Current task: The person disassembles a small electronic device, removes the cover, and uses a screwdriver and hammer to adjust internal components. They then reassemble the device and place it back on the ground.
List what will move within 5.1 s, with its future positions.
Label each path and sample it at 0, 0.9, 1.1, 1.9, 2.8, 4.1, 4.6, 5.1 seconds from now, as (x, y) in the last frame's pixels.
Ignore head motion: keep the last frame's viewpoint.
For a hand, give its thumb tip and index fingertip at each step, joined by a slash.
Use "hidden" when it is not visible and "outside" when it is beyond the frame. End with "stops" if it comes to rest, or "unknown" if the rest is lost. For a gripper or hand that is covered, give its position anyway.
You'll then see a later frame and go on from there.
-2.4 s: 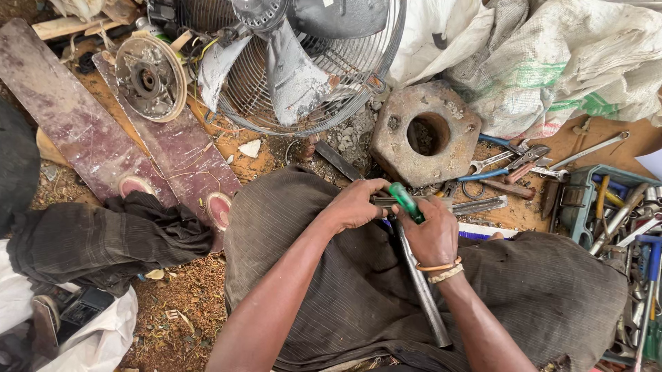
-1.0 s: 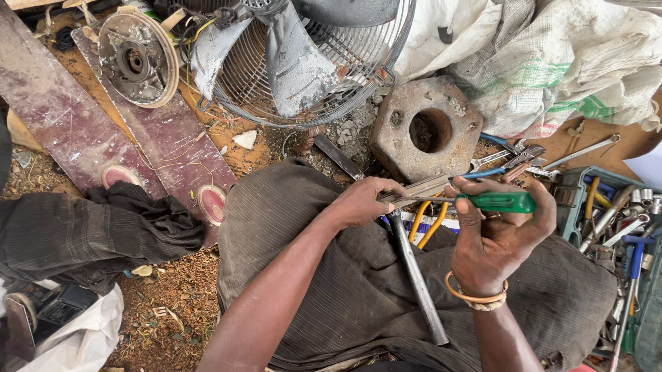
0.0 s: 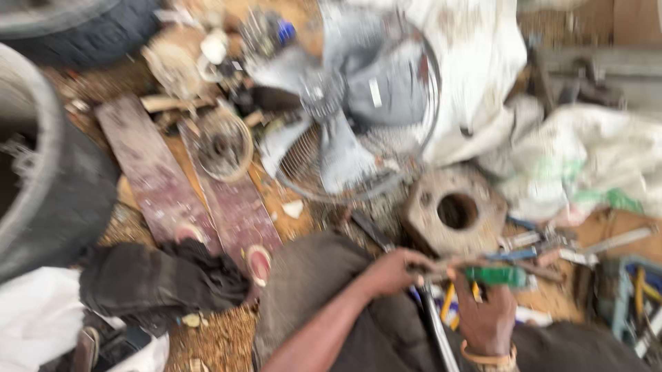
green-handled screwdriver: (478, 274) (479, 265) (484, 260) (485, 273) (441, 253) (435, 248) (436, 258) (532, 246)
metal power supply casing with small fan: (440, 269) (449, 266) (446, 268) (454, 266) (443, 268) (426, 261) (430, 267) (448, 281)
left hand: (421, 284)/(436, 269) (425, 282)/(438, 263) (427, 282)/(441, 266) (430, 280)/(436, 266) (422, 267)/(422, 265) (150, 331)/(127, 327) (404, 298)/(398, 265) (416, 298)/(426, 291)
right hand: (454, 273)/(466, 266) (452, 273)/(459, 259) (454, 273)/(462, 258) (450, 274)/(456, 259) (435, 267)/(447, 247) (429, 261)/(442, 242) (431, 272)/(439, 253) (499, 253)/(498, 245)

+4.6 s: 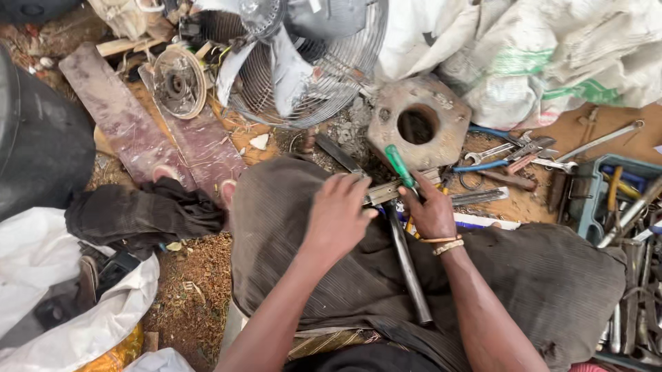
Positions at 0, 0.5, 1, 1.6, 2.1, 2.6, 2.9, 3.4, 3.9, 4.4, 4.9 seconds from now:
green-handled screwdriver: (405, 178) (506, 154) (501, 147) stops
metal power supply casing with small fan: (401, 188) (407, 193) (415, 182) (430, 164) (430, 176) (423, 173) (418, 173) (421, 131) (431, 121) (442, 155) (466, 171)
small circuit board: hidden (389, 190) (404, 167) (422, 148) (422, 159) (418, 155) (412, 155) (406, 108) (417, 98) (413, 150) (377, 156)
left hand: (368, 214)/(360, 183) (376, 212)/(385, 204) (356, 186)/(349, 163) (376, 167)/(389, 159) (405, 168)/(387, 129) (396, 166)/(381, 135) (387, 162)/(378, 135) (358, 166)/(359, 150) (359, 164)/(362, 150) (403, 147)/(383, 119) (368, 142)/(367, 122)
right hand: (401, 191)/(412, 174) (467, 165)/(471, 160) (462, 190)/(425, 160) (471, 180)/(433, 172) (463, 177)/(420, 176) (468, 181)/(424, 170) (458, 185)/(424, 172) (412, 161)/(427, 131) (424, 153)/(440, 122) (461, 174)/(456, 155) (485, 184)/(456, 170)

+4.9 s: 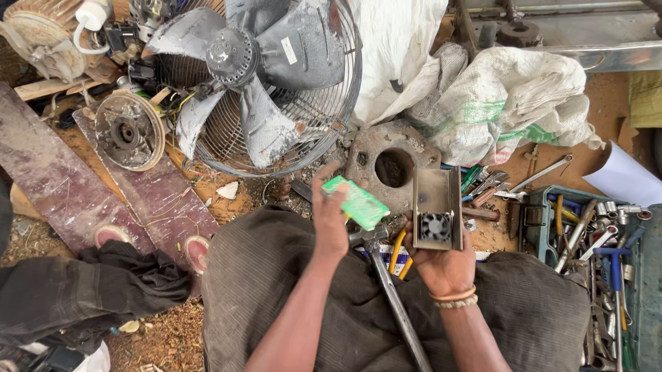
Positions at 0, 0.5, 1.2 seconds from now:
metal power supply casing with small fan: (437, 208) (440, 220) (425, 226)
small circuit board: (356, 202) (362, 216) (356, 206)
left hand: (347, 189)/(342, 167) (349, 180)/(371, 176) (332, 183)/(338, 193)
right hand: (456, 220)/(428, 207) (471, 237)/(439, 219) (456, 238)/(429, 227)

